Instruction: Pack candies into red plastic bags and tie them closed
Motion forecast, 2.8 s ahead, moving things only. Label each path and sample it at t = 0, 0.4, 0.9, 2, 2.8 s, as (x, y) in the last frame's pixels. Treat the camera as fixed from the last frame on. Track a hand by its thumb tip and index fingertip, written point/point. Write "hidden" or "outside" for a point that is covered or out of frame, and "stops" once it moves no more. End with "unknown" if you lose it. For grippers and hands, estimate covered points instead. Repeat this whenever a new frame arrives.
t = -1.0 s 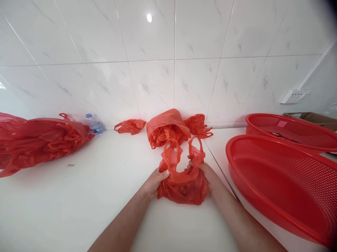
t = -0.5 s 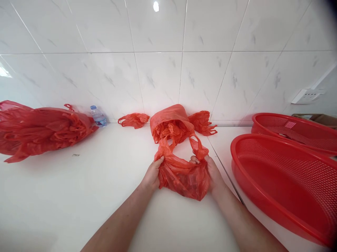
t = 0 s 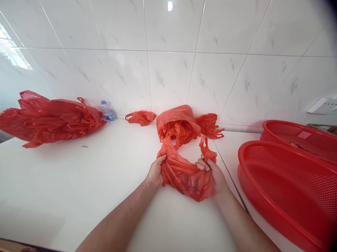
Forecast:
filled red plastic bag: (187, 176) (187, 183) (187, 187) (187, 187) (193, 187)
left hand: (166, 156)/(170, 157) (173, 159)/(173, 161) unknown
right hand: (207, 158)/(208, 162) (193, 163)/(186, 161) (190, 164)/(186, 162) (187, 171)/(188, 171) (195, 168)/(191, 160)

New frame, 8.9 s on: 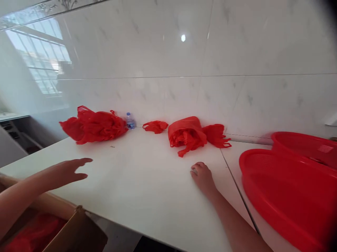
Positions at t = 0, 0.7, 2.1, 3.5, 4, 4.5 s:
large red plastic bag: (215, 134) (215, 134) (228, 139) (154, 147) (157, 155) (160, 166)
small crumpled red plastic bag: hidden hidden hidden (196, 163) (181, 172) (214, 131)
right hand: (194, 172)/(192, 170) (226, 161)/(222, 160) (222, 149)/(221, 148) (205, 162)/(202, 153) (191, 173)/(183, 169) (203, 137)/(213, 130)

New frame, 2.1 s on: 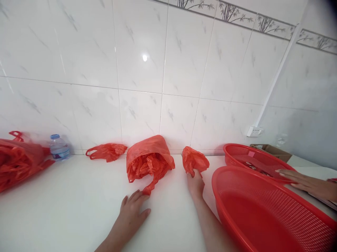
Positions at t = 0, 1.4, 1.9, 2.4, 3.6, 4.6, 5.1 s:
large red plastic bag: (195, 160) (98, 195) (100, 215) (102, 243) (149, 251) outside outside
small crumpled red plastic bag: hidden (166, 198) (147, 221) (181, 153) (188, 162) stops
left hand: (146, 210)/(150, 198) (78, 194)/(84, 194) unknown
right hand: (190, 172)/(189, 171) (176, 200)/(170, 187) (159, 228)/(146, 227) (171, 167)/(180, 155) (169, 206)/(162, 206) (157, 238)/(151, 243) unknown

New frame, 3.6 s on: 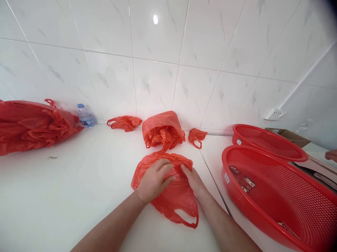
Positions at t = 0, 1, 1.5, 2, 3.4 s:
large red plastic bag: (167, 188) (170, 203) (177, 184) (171, 203) (178, 194)
left hand: (170, 176)/(173, 164) (166, 165)/(162, 169) (134, 172)/(134, 174) (151, 198)/(162, 188) (179, 233)/(176, 237)
right hand: (182, 164)/(175, 165) (173, 182)/(168, 184) unknown

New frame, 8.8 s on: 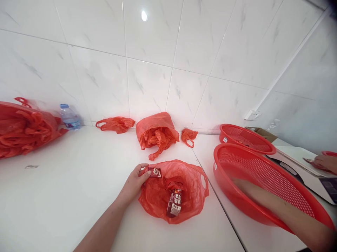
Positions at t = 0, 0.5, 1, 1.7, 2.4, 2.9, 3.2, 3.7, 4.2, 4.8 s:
large red plastic bag: (174, 191) (174, 191) (171, 189) (175, 182) (178, 181) (184, 180) (186, 181) (189, 199) (178, 190) (169, 171)
left hand: (152, 169)/(152, 166) (151, 169)/(151, 166) (151, 169)/(151, 166) (153, 171)/(152, 167) (154, 174)/(150, 167) (154, 151)/(148, 136) (160, 127)/(154, 110) (146, 167)/(139, 142) (168, 175)/(166, 166) (151, 158)/(154, 157)

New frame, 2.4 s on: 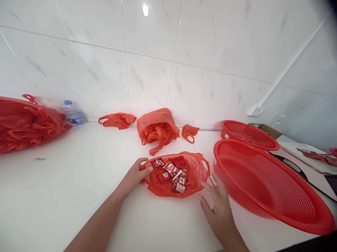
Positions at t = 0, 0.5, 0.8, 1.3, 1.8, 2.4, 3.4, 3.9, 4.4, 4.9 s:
large red plastic bag: (176, 175) (182, 173) (183, 174) (185, 189) (176, 183) (168, 165) (169, 179) (173, 179) stops
left hand: (153, 167)/(150, 161) (152, 145)/(146, 130) (157, 120)/(151, 103) (143, 158)/(137, 135) (166, 168)/(164, 160) (151, 152)/(153, 151) (161, 166)/(161, 169) (166, 167)/(170, 155) (162, 162)/(168, 160) (167, 166)/(170, 166)
right hand: (203, 196)/(200, 183) (208, 167)/(213, 149) (224, 161)/(227, 146) (230, 184)/(233, 178) (186, 166)/(187, 153) (183, 153)/(184, 152) unknown

